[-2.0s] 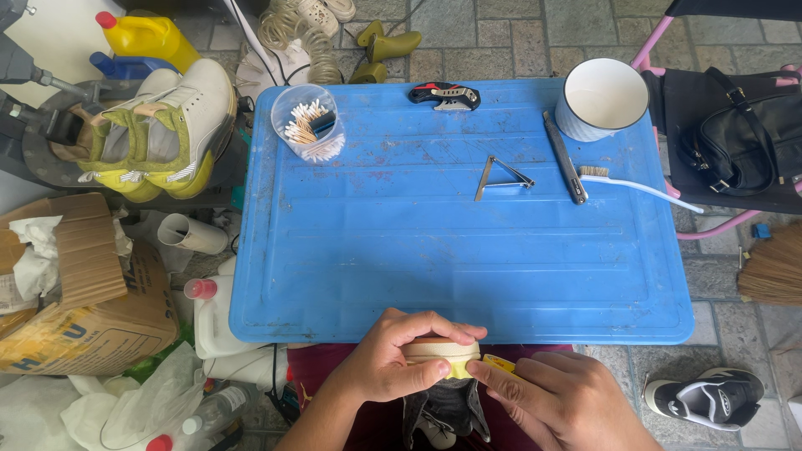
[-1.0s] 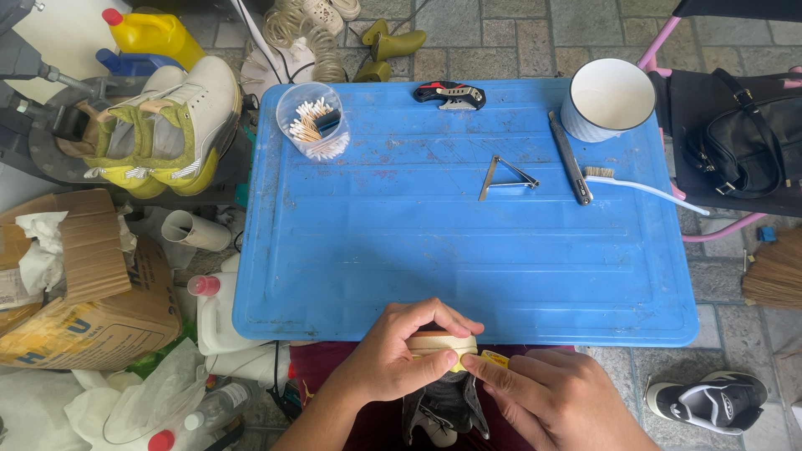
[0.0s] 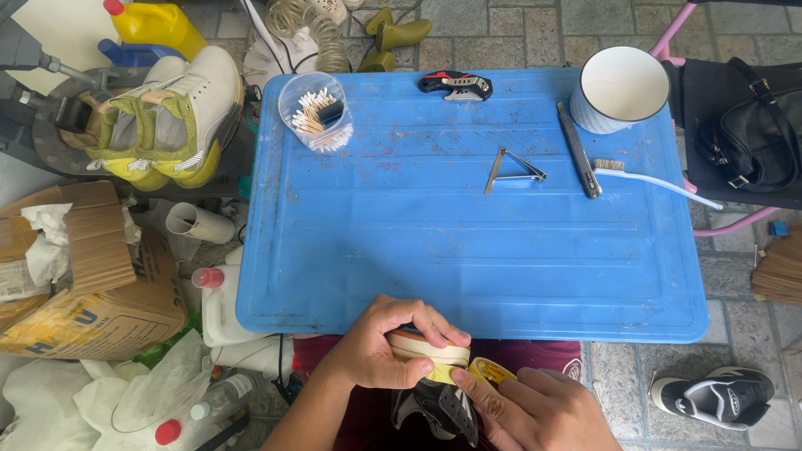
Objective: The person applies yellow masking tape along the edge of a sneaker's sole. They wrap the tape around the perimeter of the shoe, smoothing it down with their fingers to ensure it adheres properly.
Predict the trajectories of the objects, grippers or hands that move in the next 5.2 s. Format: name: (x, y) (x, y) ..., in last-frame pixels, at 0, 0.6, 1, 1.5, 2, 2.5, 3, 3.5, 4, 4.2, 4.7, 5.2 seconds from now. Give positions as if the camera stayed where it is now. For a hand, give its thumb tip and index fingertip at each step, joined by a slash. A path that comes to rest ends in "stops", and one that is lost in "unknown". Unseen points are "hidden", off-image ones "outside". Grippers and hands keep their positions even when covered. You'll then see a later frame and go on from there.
roll of yellow masking tape: (496, 376) (494, 375) (494, 374) (488, 358) (483, 370) (478, 357) (475, 357) (476, 361) (476, 365) (476, 365) (475, 354) (475, 353)
left hand: (430, 364)/(434, 346) (432, 364)/(433, 345) (431, 362)/(433, 343) (424, 321)/(451, 315) (430, 347)/(446, 327) (428, 346)/(445, 326) (446, 362)/(441, 314) (447, 367)/(446, 325) stops
right hand: (487, 408)/(461, 368) (486, 405)/(461, 364) (487, 405)/(461, 365) (486, 393)/(455, 348) (467, 389)/(448, 345) (469, 385)/(449, 347) stops

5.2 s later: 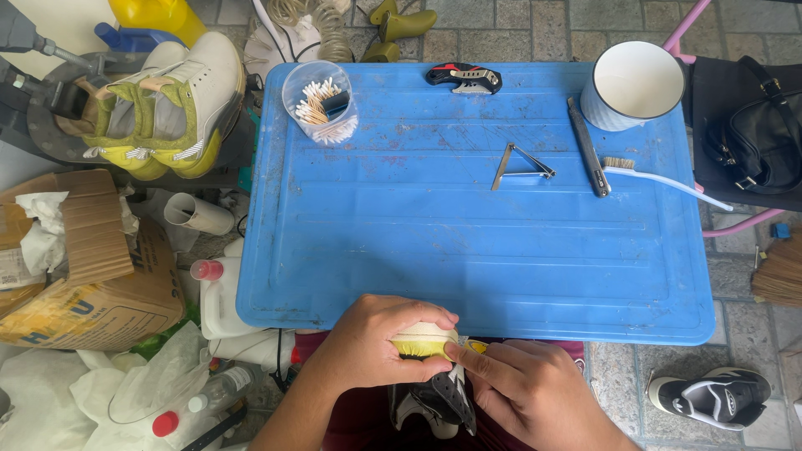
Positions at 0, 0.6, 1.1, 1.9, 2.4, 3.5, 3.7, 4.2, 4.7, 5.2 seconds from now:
black sneaker with white stripes and brown sole: (430, 375) (429, 374) (428, 373) (420, 376) (397, 382) (402, 380) (403, 380) stops
roll of yellow masking tape: (481, 351) (483, 367) (483, 368) (466, 366) (451, 384) (459, 403) (462, 402) (464, 392) (465, 384) (473, 380)
left hand: (447, 366)/(449, 326) (436, 356)/(447, 325) (431, 351)/(443, 326) (414, 354)/(427, 332) (381, 367)/(395, 354) (385, 363)/(397, 351) (384, 365)/(398, 352) (385, 365)/(399, 352) (385, 363)/(402, 348) (393, 343)/(409, 330)
right hand: (477, 382)/(452, 342) (471, 384)/(442, 345) (473, 384)/(446, 345) (463, 396)/(437, 352) (440, 407)/(423, 375) (445, 410)/(419, 372) (450, 411)/(418, 372) (456, 406)/(414, 372) (453, 397)/(412, 368) (460, 392)/(420, 353)

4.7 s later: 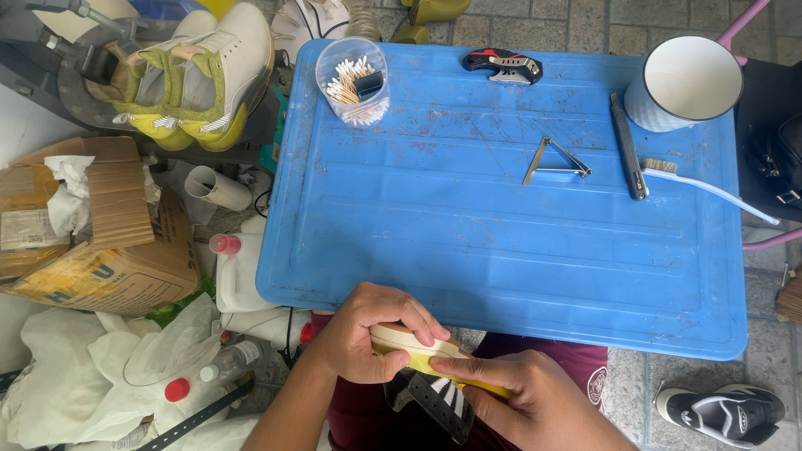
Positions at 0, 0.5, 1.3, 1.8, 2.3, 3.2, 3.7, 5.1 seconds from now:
black sneaker with white stripes and brown sole: (426, 376) (427, 372) (431, 370) (425, 356) (496, 253) (484, 270) (481, 279) (486, 272)
roll of yellow masking tape: (485, 385) (494, 382) (490, 366) (517, 346) (577, 237) (492, 324) (494, 336) (502, 323)
left hand: (406, 358)/(424, 344) (418, 339)/(432, 326) (438, 347)/(440, 327) (427, 324)/(435, 297) (451, 226)/(438, 219) (413, 315)/(389, 303) (413, 322)/(421, 291) (419, 309)/(422, 283)
right hand: (472, 397)/(431, 364) (479, 393)/(441, 350) (478, 385)/(437, 338) (511, 371)/(510, 325) (611, 235)/(589, 234) (483, 381)/(518, 307) (475, 386)/(524, 329) (468, 348)/(524, 313)

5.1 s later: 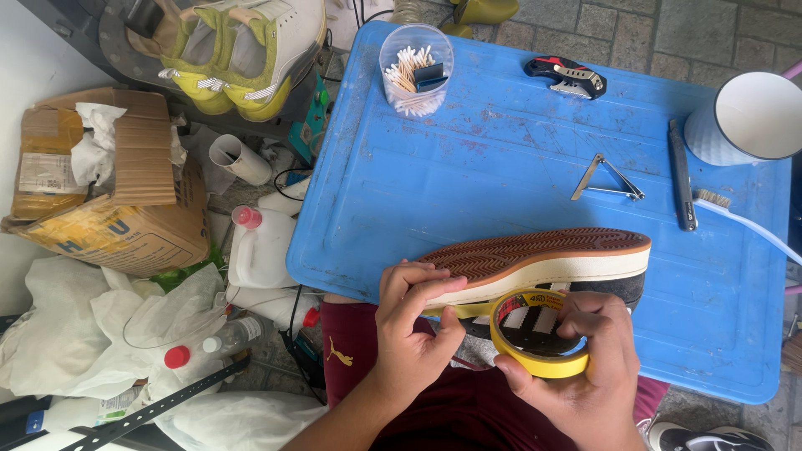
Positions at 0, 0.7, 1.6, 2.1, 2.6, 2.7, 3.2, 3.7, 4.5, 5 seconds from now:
left hand: (450, 309)/(460, 282) (459, 306)/(459, 282) (461, 307)/(461, 280) (460, 306)/(462, 280) (466, 314)/(463, 281) (468, 315)/(463, 280) (475, 309)/(463, 278) (477, 310)/(461, 277) (451, 308)/(460, 273) (454, 309)/(458, 276)
right hand: (499, 356)/(566, 326) (488, 359)/(563, 332) (496, 378)/(557, 365) (497, 372)/(557, 360) (491, 369)/(551, 360) (492, 369)/(552, 360) (491, 369)/(554, 360) (492, 369)/(552, 360) (495, 367)/(553, 354) (493, 368)/(552, 352)

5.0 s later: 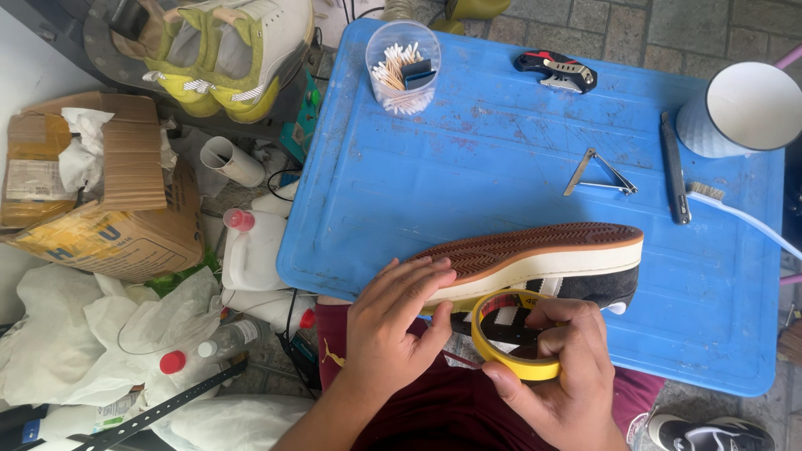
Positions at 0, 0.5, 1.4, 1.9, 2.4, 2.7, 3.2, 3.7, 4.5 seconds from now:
roll of yellow masking tape: (521, 335) (521, 328) (562, 322) (583, 311) (583, 311) (583, 309) (593, 302) stops
left hand: (445, 305)/(448, 272) (461, 300)/(463, 259) (473, 299)/(472, 267) (474, 303)/(471, 269) (474, 305)/(472, 271) (475, 299)/(469, 268) (473, 301)/(468, 268) (472, 301)/(468, 270) (479, 301)/(467, 265)
right hand: (484, 365)/(543, 348) (485, 372)/(542, 342) (547, 377)/(511, 327) (535, 361)/(514, 303) (534, 365)/(511, 304) (537, 354)/(513, 303) (560, 341)/(516, 295) stops

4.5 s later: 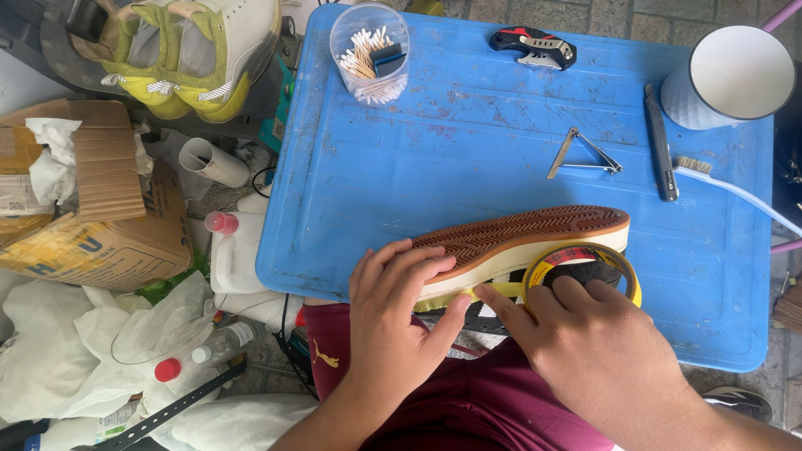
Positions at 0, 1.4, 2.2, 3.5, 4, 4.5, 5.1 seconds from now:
roll of yellow masking tape: (581, 286) (583, 297) (585, 294) (604, 289) (611, 298) (616, 288) (611, 282)
left hand: (461, 298)/(446, 262) (475, 293)/(463, 252) (478, 294)/(466, 253) (480, 288)/(463, 255) (484, 287)/(466, 252) (485, 289)/(463, 253) (487, 294)/(462, 251)
right hand: (546, 331)/(500, 285) (555, 343)/(522, 297) (560, 334)/(511, 283) (552, 325)/(508, 276) (556, 333)/(505, 276) (562, 322)/(513, 272) (557, 316)/(509, 265)

